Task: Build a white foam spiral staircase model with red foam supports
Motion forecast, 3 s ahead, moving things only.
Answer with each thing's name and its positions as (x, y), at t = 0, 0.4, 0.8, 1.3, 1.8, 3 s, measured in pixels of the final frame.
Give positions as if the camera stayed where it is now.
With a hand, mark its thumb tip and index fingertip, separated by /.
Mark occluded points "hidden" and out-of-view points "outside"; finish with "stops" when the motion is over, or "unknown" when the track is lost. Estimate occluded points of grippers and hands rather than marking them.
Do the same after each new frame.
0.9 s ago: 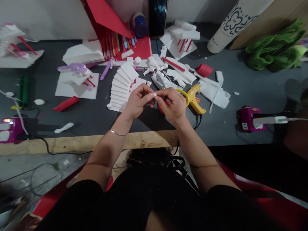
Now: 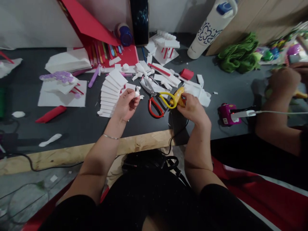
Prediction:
small white foam piece: (138, 94) (147, 102) (146, 100) (139, 94) stops
yellow hot glue gun: (179, 97) (191, 94) (210, 83) (166, 96) hidden (163, 105)
left hand: (139, 90)/(130, 97) (148, 101)/(143, 103) (146, 99)/(142, 101) (141, 92)/(136, 95) (138, 95)/(135, 95) (140, 91)/(135, 94)
right hand: (179, 106)/(179, 97) (186, 105)/(192, 95) (197, 95)/(206, 88) (167, 99)/(160, 107) unknown

